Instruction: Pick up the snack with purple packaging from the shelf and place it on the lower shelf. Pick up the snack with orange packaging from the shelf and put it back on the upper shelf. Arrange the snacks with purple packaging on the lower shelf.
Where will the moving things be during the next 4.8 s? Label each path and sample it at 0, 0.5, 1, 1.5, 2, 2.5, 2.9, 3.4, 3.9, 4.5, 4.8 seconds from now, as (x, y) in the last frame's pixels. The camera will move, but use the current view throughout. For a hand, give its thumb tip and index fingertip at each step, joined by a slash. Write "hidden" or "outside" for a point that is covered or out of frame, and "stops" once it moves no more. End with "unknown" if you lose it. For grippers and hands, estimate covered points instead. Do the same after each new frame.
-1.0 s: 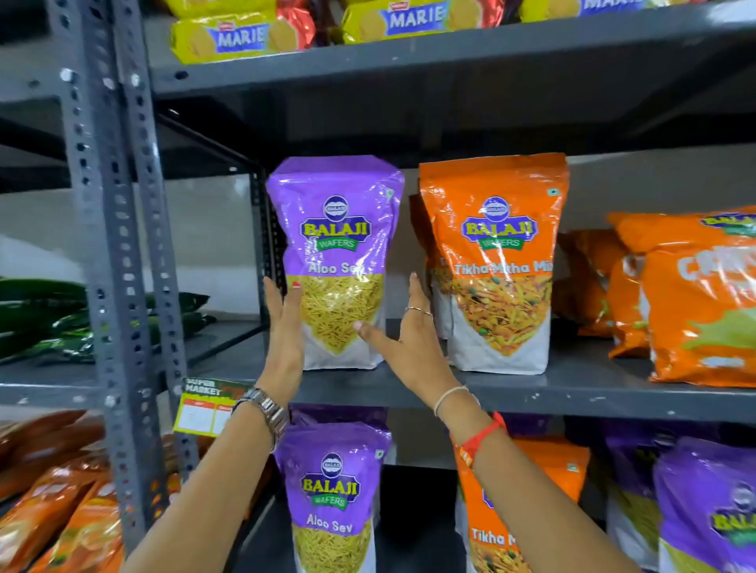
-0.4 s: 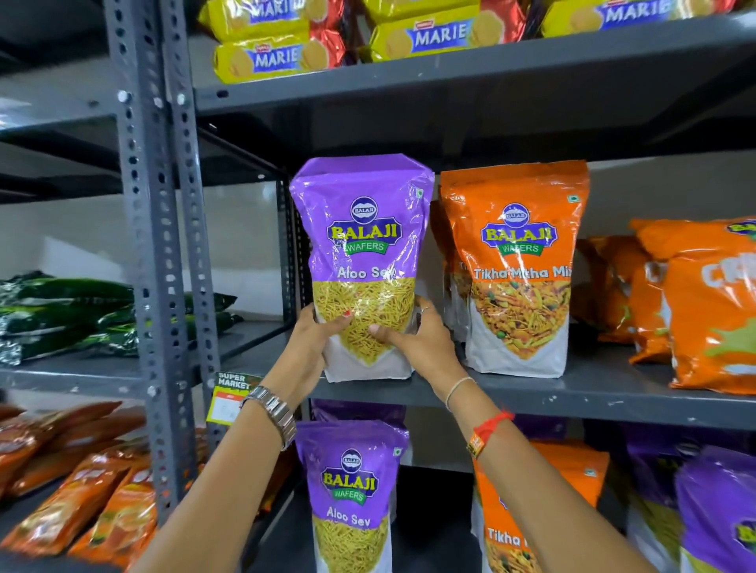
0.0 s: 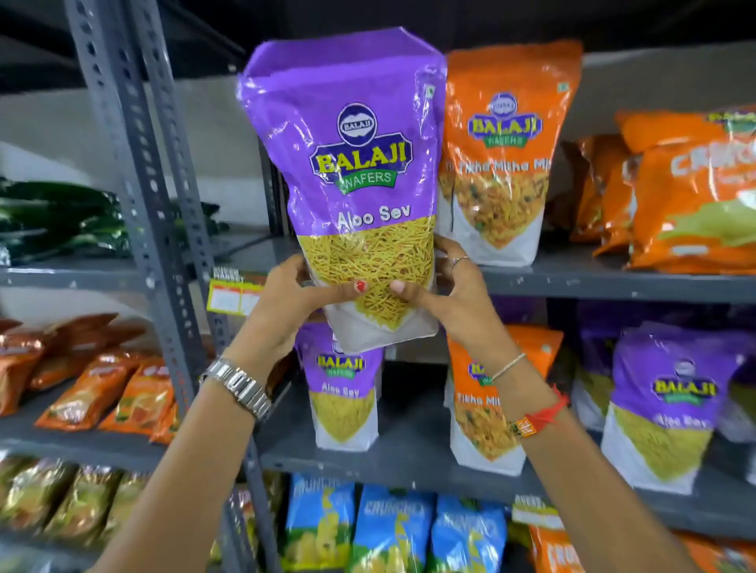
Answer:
purple Balaji Aloo Sev pouch: (358, 195) (385, 384) (396, 391) (401, 380) stops
orange Balaji Tikha Mitha Mix pouch: (494, 399) (494, 399) (494, 399) (494, 399) (496, 389) (488, 391) (447, 303) (368, 148) (345, 171) (348, 232) (348, 232)
left hand: (369, 299)/(348, 261) (403, 466)/(366, 440) (418, 462)/(382, 452) (425, 440)/(378, 423) (492, 435)/(464, 410) (476, 450)/(453, 421) (433, 370)/(409, 343) (361, 196)/(344, 186) (339, 210)/(323, 205) (333, 305)/(309, 282) (370, 414)/(353, 405)
right hand: (389, 286)/(415, 245) (422, 461)/(426, 412) (424, 454)/(433, 420) (489, 451)/(502, 432) (494, 447)/(519, 431) (491, 462)/(520, 444) (450, 388)/(484, 362) (368, 204)/(402, 197) (346, 213)/(373, 207) (416, 337)/(412, 334) (414, 412)/(436, 399)

